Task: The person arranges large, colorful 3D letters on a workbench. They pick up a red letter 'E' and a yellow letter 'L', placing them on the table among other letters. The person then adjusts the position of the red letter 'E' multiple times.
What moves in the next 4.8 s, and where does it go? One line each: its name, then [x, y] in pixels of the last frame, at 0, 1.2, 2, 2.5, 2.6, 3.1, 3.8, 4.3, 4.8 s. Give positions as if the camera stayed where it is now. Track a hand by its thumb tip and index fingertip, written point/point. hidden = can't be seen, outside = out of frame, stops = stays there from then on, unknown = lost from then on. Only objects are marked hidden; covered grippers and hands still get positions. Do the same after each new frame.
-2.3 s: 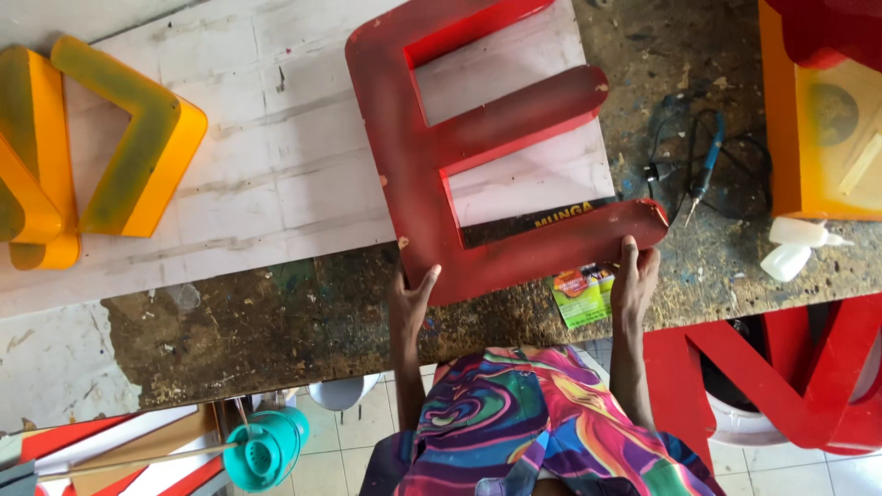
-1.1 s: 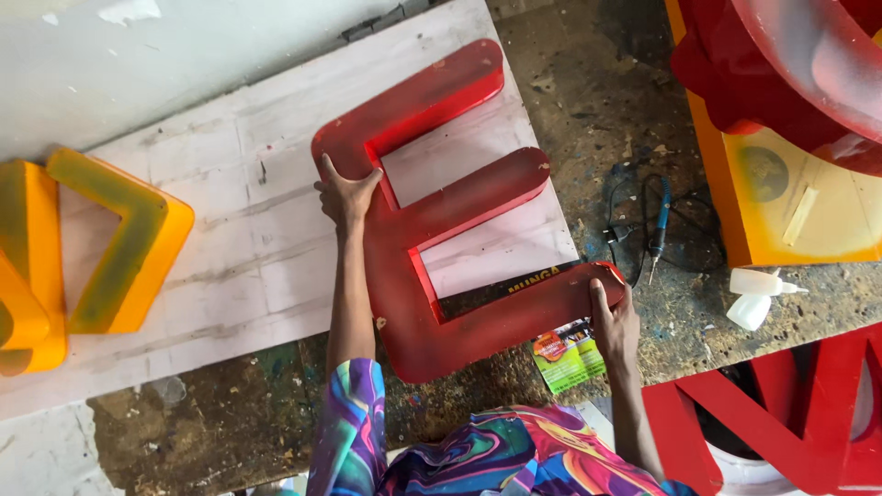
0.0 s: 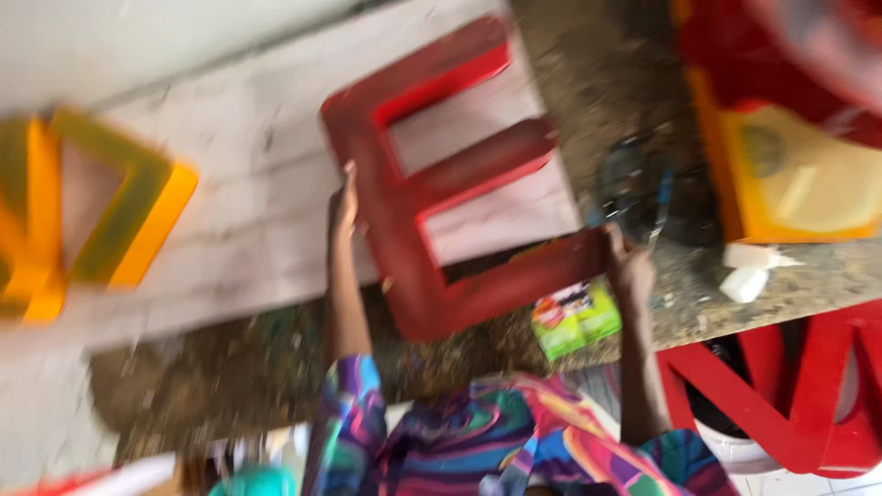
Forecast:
large red 3D letter E: [441, 183] [440, 177] [442, 172] [435, 169] [437, 170] [445, 170] [457, 166] stops
left hand: [361, 147]/[368, 184] [419, 275]/[404, 274] [407, 277]/[384, 268] [395, 274]/[384, 258] [398, 277]/[387, 266] [427, 289]/[394, 270] [581, 284]/[556, 237] [579, 282]/[550, 237] [603, 237]/[560, 242]
right hand: [610, 222]/[611, 249] [459, 209]/[458, 146] [462, 199]/[432, 144] [449, 198]/[424, 136] [460, 194]/[444, 134] [632, 222]/[618, 237] [622, 228]/[612, 230] [620, 234]/[615, 228] [604, 243]/[608, 249]

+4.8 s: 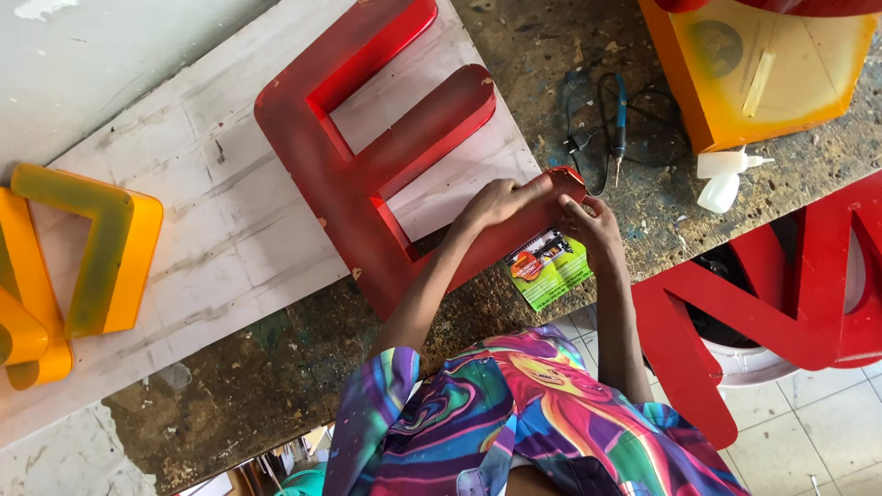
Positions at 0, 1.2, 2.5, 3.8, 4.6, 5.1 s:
left hand: [551, 192]/[519, 206] [538, 203]/[504, 228] [516, 217]/[486, 234] [529, 206]/[495, 230] [523, 205]/[482, 234] [532, 198]/[506, 223]
right hand: [560, 197]/[570, 201] [557, 198]/[567, 202] [558, 192]/[568, 194] [561, 204]/[561, 219] [554, 205]/[553, 228] [559, 204]/[557, 219]

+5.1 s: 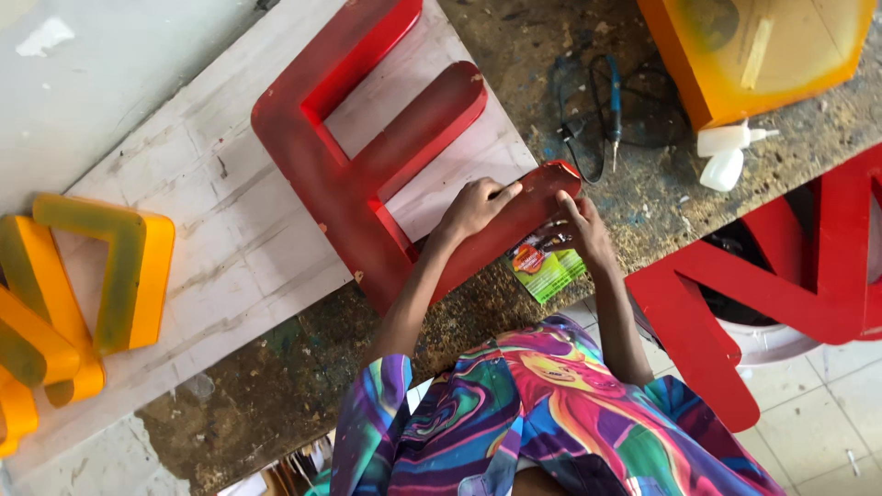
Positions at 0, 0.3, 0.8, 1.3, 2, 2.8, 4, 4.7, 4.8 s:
large red 3D letter E: [387, 157] [389, 162] [389, 165] [390, 165] [388, 165] [378, 174] stops
left hand: [529, 194]/[505, 220] [575, 164]/[565, 178] [591, 173]/[564, 185] [584, 173]/[566, 183] [511, 184]/[490, 214] [369, 286]/[365, 281] [394, 306]/[403, 309] [385, 311]/[397, 297] [387, 308]/[397, 296]
right hand: [558, 197]/[559, 211] [556, 194]/[568, 195] [555, 195]/[563, 174] [552, 198]/[556, 186] [557, 195]/[565, 205] [479, 286]/[481, 296] [390, 285]/[419, 268] stops

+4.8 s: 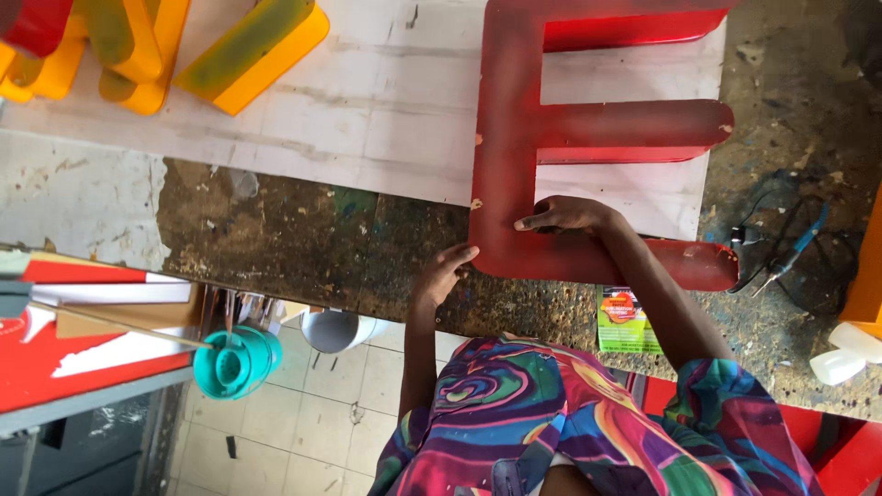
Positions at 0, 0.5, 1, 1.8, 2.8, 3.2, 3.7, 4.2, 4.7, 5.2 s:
left hand: [484, 246]/[486, 241] [488, 248]/[484, 234] [486, 252]/[479, 236] [490, 175]/[479, 204] [494, 167]/[485, 174] [486, 174]/[476, 180] [493, 55]/[476, 81] outside/[499, 10] outside/[491, 10] outside
right hand: [507, 232]/[525, 236] [511, 231]/[530, 235] [512, 234]/[534, 239] [507, 235]/[522, 233] [609, 87]/[643, 88] [616, 99]/[647, 112] outside/[713, 15] outside/[688, 14] outside/[694, 9] outside/[695, 12]

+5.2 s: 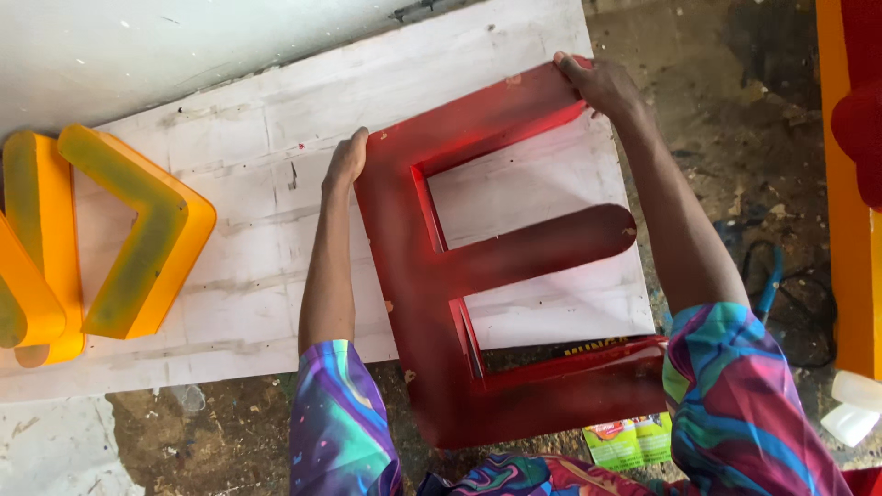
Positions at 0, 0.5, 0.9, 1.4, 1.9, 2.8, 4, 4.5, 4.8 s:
left hand: [368, 135]/[358, 154] [372, 130]/[371, 162] [372, 135]/[359, 157] [386, 122]/[390, 150] [399, 120]/[383, 146] [399, 126]/[383, 150] [420, 111]/[402, 130] [497, 82]/[477, 96] [500, 89]/[475, 105]
right hand: [542, 52]/[566, 101] [550, 53]/[563, 99] [551, 55]/[570, 107] [548, 51]/[576, 103] [442, 195]/[446, 195] [464, 180]/[466, 184] [559, 39]/[560, 99] [547, 41]/[545, 84] [543, 50]/[546, 103]

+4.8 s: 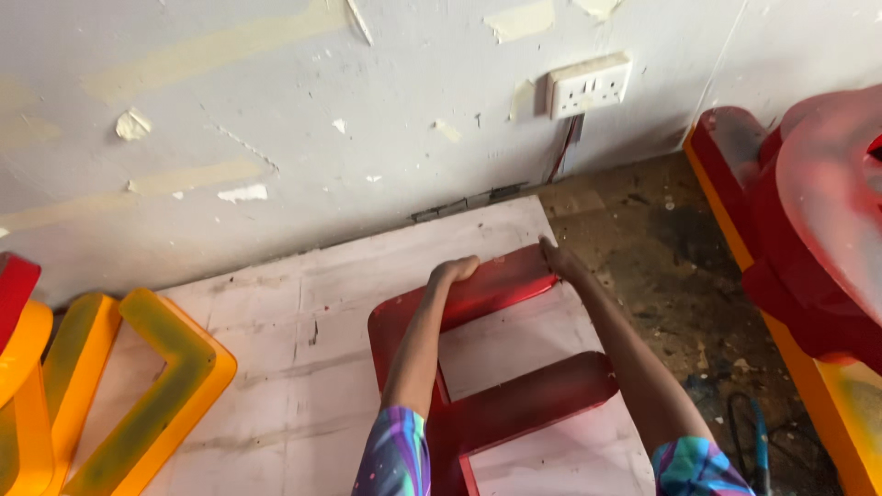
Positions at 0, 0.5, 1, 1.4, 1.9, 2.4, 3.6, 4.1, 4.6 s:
left hand: [496, 259]/[478, 271] [496, 263]/[477, 272] [526, 256]/[506, 263] [521, 249]/[511, 266] [523, 252]/[506, 260] [525, 251]/[504, 261] [402, 282]/[387, 306] [407, 289]/[393, 313] [395, 286]/[399, 300]
right hand: [525, 234]/[533, 270] [540, 237]/[546, 278] [534, 231]/[537, 259] [532, 232]/[536, 268] [527, 232]/[537, 260] [513, 242]/[530, 268] [514, 238]/[532, 244] [494, 259]/[508, 256] [415, 313]/[422, 308]

